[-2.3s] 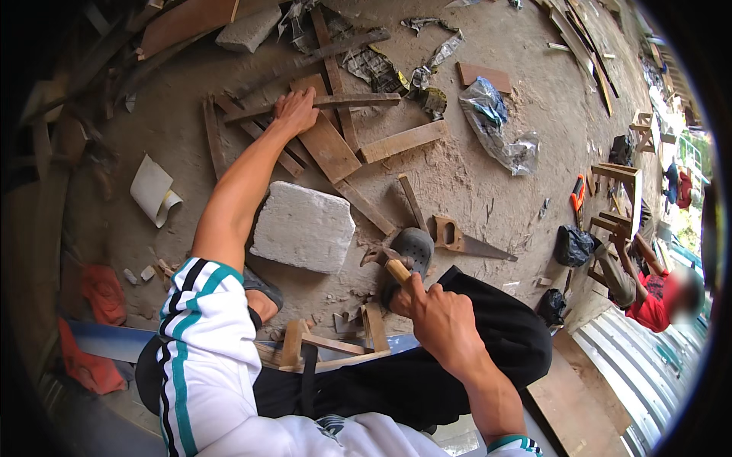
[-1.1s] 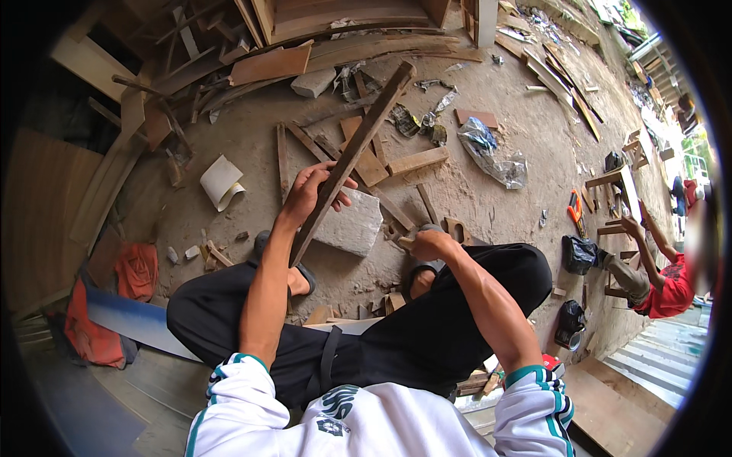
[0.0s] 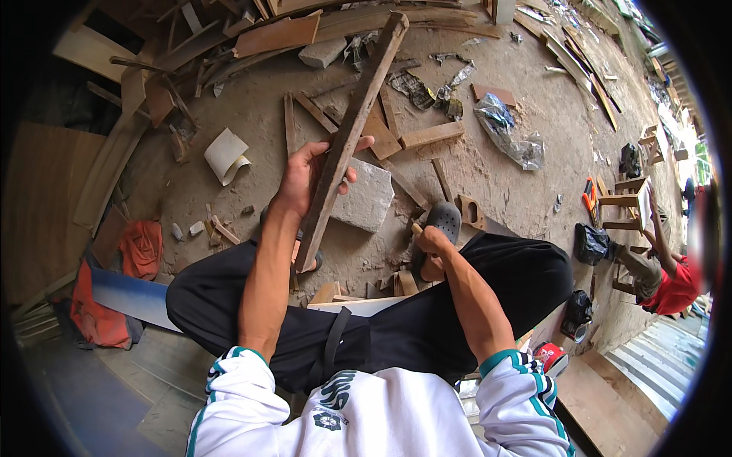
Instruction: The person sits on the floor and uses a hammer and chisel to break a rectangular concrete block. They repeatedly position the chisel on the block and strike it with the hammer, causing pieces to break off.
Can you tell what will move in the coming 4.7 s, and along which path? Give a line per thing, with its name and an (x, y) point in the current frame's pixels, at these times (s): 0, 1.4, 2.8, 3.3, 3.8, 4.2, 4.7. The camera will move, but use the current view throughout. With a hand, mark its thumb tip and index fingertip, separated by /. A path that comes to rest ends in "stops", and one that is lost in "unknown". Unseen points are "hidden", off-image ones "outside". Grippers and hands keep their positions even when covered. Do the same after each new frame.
long wooden strip: (349, 131) (389, 205) (393, 196) (392, 199) (390, 203) (394, 203) (398, 204)
claw hammer with wooden handle: (417, 231) (423, 239) (421, 246) (425, 247) (421, 248) (425, 250) (429, 242)
left hand: (327, 143)/(359, 131) (382, 209)/(387, 199) (371, 197)/(379, 186) (364, 201)/(379, 189) (362, 201)/(378, 190) (366, 202)/(380, 192) (372, 204)/(385, 192)
right hand: (418, 239)/(424, 246) (424, 251)/(424, 259) (428, 273)/(421, 278) (425, 263)/(428, 264) (418, 264)/(425, 263) (420, 260)/(427, 263) (421, 250)/(428, 255)

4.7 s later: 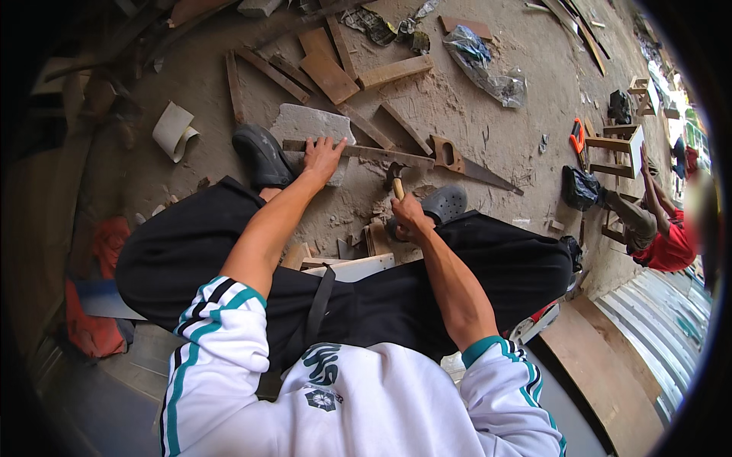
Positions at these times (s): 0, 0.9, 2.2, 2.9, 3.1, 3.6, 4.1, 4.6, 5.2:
claw hammer with wooden handle: (398, 189) (389, 198) (390, 201) (388, 180) (382, 181) (383, 177) (386, 171) (384, 174) (388, 162)
left hand: (329, 155)/(343, 139) (330, 158)/(347, 140) (332, 158)/(332, 143) (319, 164)/(313, 146) (325, 169)/(313, 154) stops
right hand: (390, 198)/(399, 202) (380, 209)/(389, 213) (380, 210)/(388, 216) (377, 188)/(380, 194) (371, 187)/(375, 194) (371, 182)/(376, 188) (372, 180)/(376, 186) (370, 177)/(375, 188) (373, 171)/(376, 178)

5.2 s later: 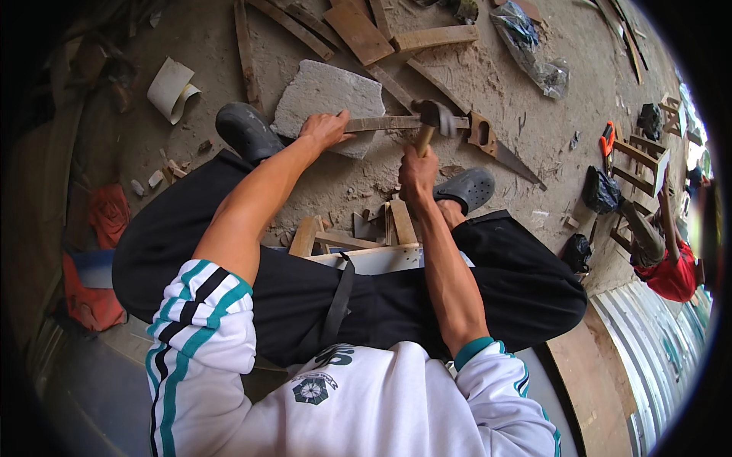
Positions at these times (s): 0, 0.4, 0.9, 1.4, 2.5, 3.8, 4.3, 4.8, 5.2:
long wooden strip: (387, 122) (385, 125) (387, 120) (386, 121) (373, 112) (455, 118) (443, 128) (426, 122) (414, 137)
claw hammer with wooden handle: (423, 138) (412, 134) (418, 129) (410, 143) (443, 163) (448, 197) (436, 197) (421, 186) (410, 184)
left hand: (352, 136)/(338, 119) (351, 136)/(337, 119) (353, 135)/(337, 118) (351, 135)/(337, 116) (331, 147)/(323, 130) (371, 153)/(369, 135) (374, 152)/(351, 140) (370, 153)/(343, 148) (371, 159)/(348, 153)
right hand: (405, 146)/(407, 154) (400, 144)/(402, 153) (403, 140)/(405, 147) (402, 155)/(406, 162) (425, 170)/(429, 176) (457, 231)/(446, 189) (435, 228)/(432, 194) (420, 213)/(417, 191) (410, 202)/(408, 188)

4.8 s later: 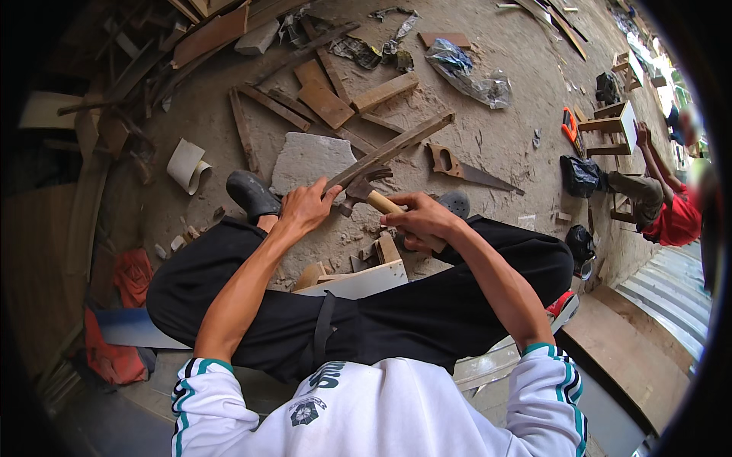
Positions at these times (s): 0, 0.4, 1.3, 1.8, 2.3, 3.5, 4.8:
long wooden strip: (380, 155) (380, 174) (389, 144) (364, 121) (356, 123) (460, 110) (409, 119)
claw hammer with wooden handle: (383, 202) (383, 211) (410, 201) (398, 199) (417, 205) (551, 182) (406, 183)
left hand: (341, 188)/(323, 191) (348, 198)/(332, 199) (370, 181)/(354, 183) (382, 175)/(370, 174) (390, 163)/(376, 163) (458, 149)/(446, 151) (341, 164)/(333, 148)
right hand: (386, 222)/(384, 210) (384, 224)/(383, 217) (416, 217)/(414, 199) (417, 228)/(407, 194) (438, 225)/(430, 208) (550, 200)/(552, 186) (424, 208)/(407, 178)

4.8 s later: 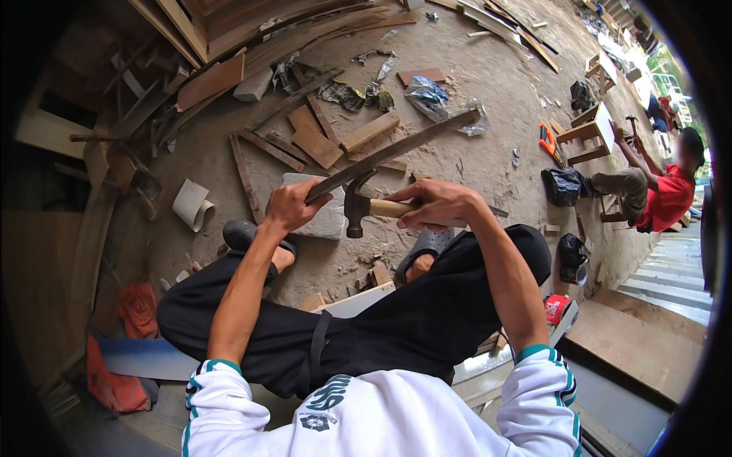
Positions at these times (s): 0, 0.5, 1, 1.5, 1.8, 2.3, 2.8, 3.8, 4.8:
long wooden strip: (387, 153) (375, 137) (371, 158) (372, 173) (368, 182) (332, 162) (373, 139) (421, 115) (416, 136)
claw hammer with wooden handle: (387, 208) (388, 187) (386, 195) (385, 207) (383, 213) (396, 211) (429, 211) (432, 221) (444, 213)
left hand: (331, 197)/(323, 183) (333, 198)/(324, 188) (361, 222)/(328, 200) (363, 227)/(331, 212) (358, 223)/(330, 216) (332, 207)/(319, 213) (390, 177)/(385, 189) (428, 164)/(422, 159) (401, 174)/(394, 182)
right hand: (403, 227)/(388, 204) (396, 207)/(389, 185) (389, 205)/(406, 200) (385, 215)/(404, 215) (378, 219)/(396, 225) (392, 216)/(409, 220) (432, 222)/(448, 213) (442, 230)/(447, 229) (452, 223)/(456, 221)

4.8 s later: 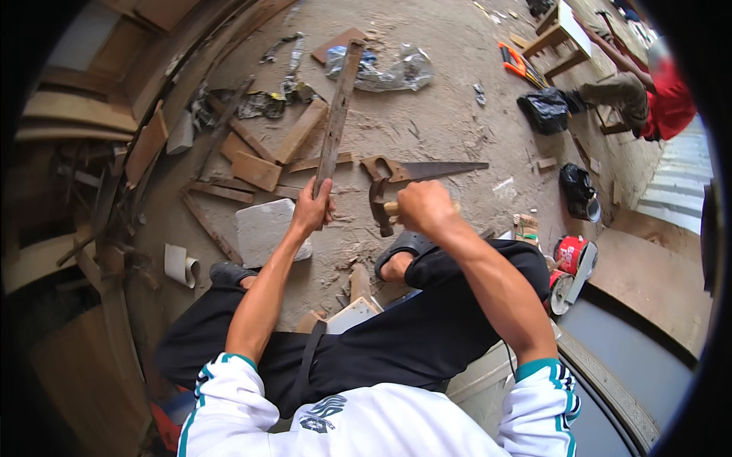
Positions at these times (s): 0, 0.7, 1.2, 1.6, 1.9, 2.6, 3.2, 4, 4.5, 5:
long wooden strip: (335, 128) (253, 201) (287, 267) (287, 264) (290, 245) (292, 251) (289, 253) (296, 262) stops
claw hammer with wooden handle: (392, 208) (344, 157) (358, 205) (356, 222) (351, 221) (366, 235) (364, 222) (304, 188) (297, 188) (327, 181)
left hand: (331, 180)/(332, 187) (258, 258)/(243, 255) (293, 286)/(281, 287) (295, 268)/(275, 259) (301, 245)/(285, 236) (300, 258)/(279, 241) (294, 265)/(281, 257) (301, 274)/(288, 272) stops
right hand: (405, 218)/(410, 212) (351, 176)/(380, 162) (359, 218)/(372, 216) (355, 233)/(366, 230) (348, 232)/(360, 230) (363, 247)/(375, 246) (361, 232)/(372, 234) (306, 201)/(311, 187) (300, 202)/(304, 191) (323, 193)/(332, 188)

